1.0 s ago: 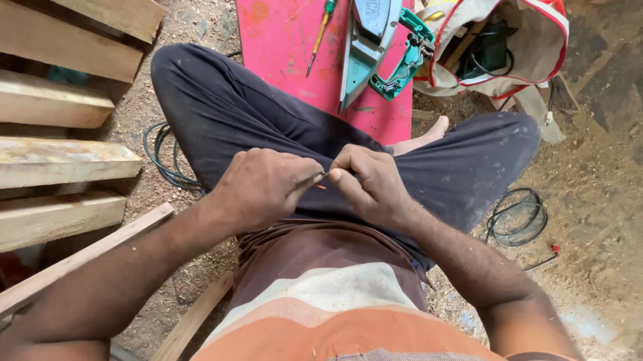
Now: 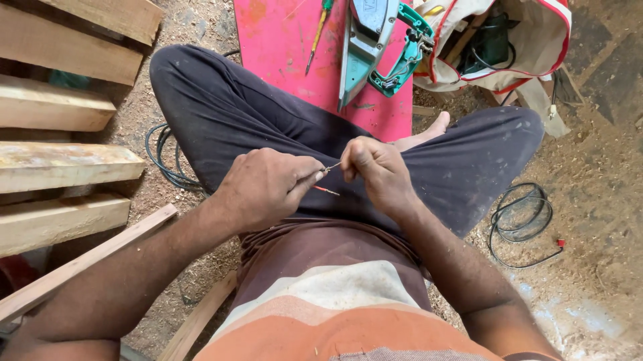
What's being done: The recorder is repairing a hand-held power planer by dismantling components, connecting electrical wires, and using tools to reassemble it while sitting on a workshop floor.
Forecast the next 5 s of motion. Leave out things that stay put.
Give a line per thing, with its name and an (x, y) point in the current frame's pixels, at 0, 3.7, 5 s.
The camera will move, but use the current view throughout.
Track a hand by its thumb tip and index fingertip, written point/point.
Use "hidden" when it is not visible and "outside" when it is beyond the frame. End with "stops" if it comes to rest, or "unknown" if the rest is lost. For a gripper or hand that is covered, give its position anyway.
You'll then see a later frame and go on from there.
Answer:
chisel with brown wooden handle: hidden (568, 95) (445, 77)
left hand: (318, 178)/(315, 179) (209, 96)/(208, 95) unknown
right hand: (354, 145)/(348, 166) (581, 138)/(575, 124) (436, 93)/(432, 99)

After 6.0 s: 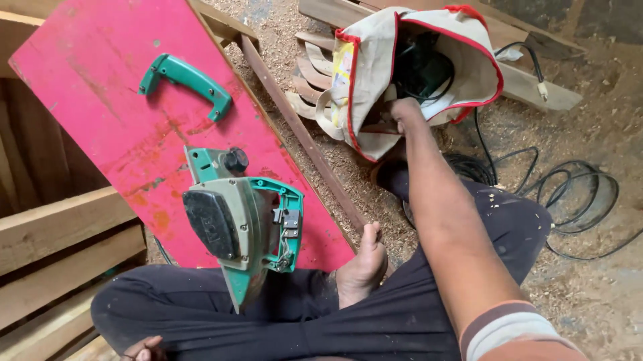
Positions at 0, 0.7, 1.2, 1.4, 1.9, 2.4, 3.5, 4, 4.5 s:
black power cord with stripped wire ends: hidden hidden (80, 288) (104, 257) (92, 242) (96, 238) hidden hidden (123, 273)
chisel with cream handle: hidden (433, 220) outside outside outside outside hidden hidden (78, 197)
left hand: (146, 349)/(157, 335) (24, 316)/(30, 302) (79, 237)/(85, 232) (107, 209)/(107, 205) (107, 214)/(80, 194) (109, 209)/(89, 195) unknown
right hand: (391, 104)/(395, 112) (469, 292)/(453, 258) outside outside outside outside unknown

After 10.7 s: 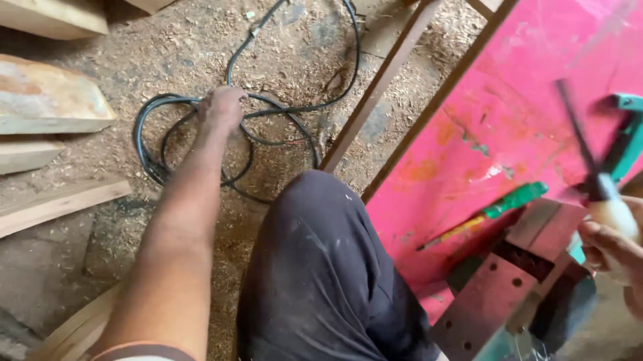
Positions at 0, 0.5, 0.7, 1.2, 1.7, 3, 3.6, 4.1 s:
black power cord with stripped wire ends: (251, 113) (259, 107) (211, 67) outside outside outside outside outside
left hand: (232, 107)/(239, 99) (245, 120)/(250, 115) (225, 108)/(228, 98) outside outside outside outside outside

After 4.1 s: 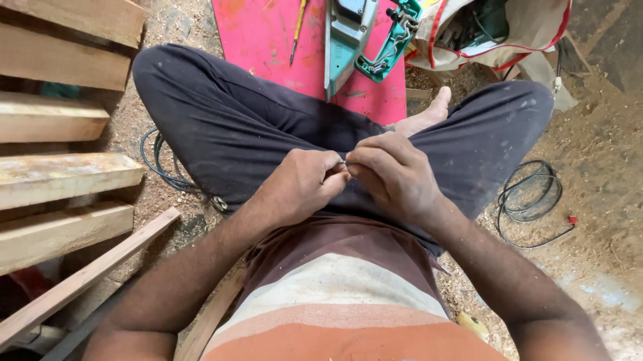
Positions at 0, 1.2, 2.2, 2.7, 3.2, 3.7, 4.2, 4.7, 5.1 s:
black power cord with stripped wire ends: (342, 164) (351, 108) (397, 50) (404, 48) (410, 52) (427, 70) (431, 71) (421, 73) (426, 71)
small black trigger switch: (404, 22) (422, 10) (422, 4) (416, 30) (428, 27) (432, 24) (433, 30) (436, 30) (440, 31)
left hand: (348, 175)/(341, 173) (355, 53)/(361, 57) (405, 48)/(411, 62) (415, 43)/(418, 59) (422, 48)/(424, 63) (425, 61)/(420, 79) (426, 57)/(426, 79) stops
right hand: (353, 168)/(356, 151) (416, 45)/(421, 14) (424, 39)/(428, 0) (418, 42)/(417, 41) (422, 53)/(427, 30) (442, 40)/(432, 30) (437, 48)/(437, 41) (437, 52)/(438, 47) (436, 54)/(439, 49)

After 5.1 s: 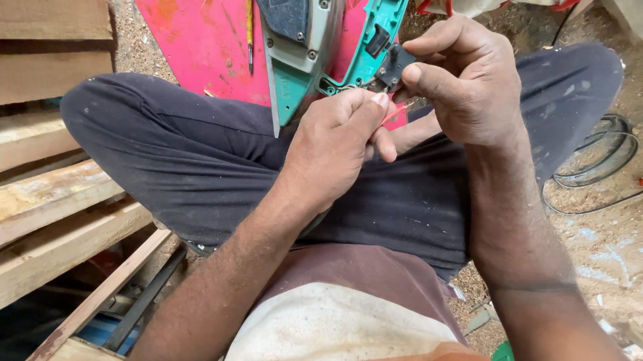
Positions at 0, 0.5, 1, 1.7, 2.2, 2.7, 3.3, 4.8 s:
black power cord with stripped wire ends: (390, 113) (383, 107) (387, 100) (381, 96) (374, 105) (345, 191) (330, 204) (177, 249)
green and yellow screwdriver: (249, 24) (249, 24) (249, 24) (249, 24) (249, 24) (249, 24) (249, 24) (529, 200)
small black trigger switch: (395, 67) (391, 68) (393, 66) (389, 68) (381, 71) (379, 73) (356, 85) (367, 84)
left hand: (383, 99)/(396, 118) (374, 99)/(378, 117) (376, 89)/(373, 109) (375, 85)/(362, 75) (363, 93)/(346, 61) (363, 92)/(379, 71) (350, 100)/(367, 83) (357, 103)/(368, 98)
right hand: (410, 71)/(416, 59) (407, 71)/(415, 59) (404, 72)/(411, 58) (404, 71)/(411, 57) (401, 72)/(404, 53) (402, 76)/(405, 58) (373, 78)/(371, 58) (527, 271)/(553, 268)

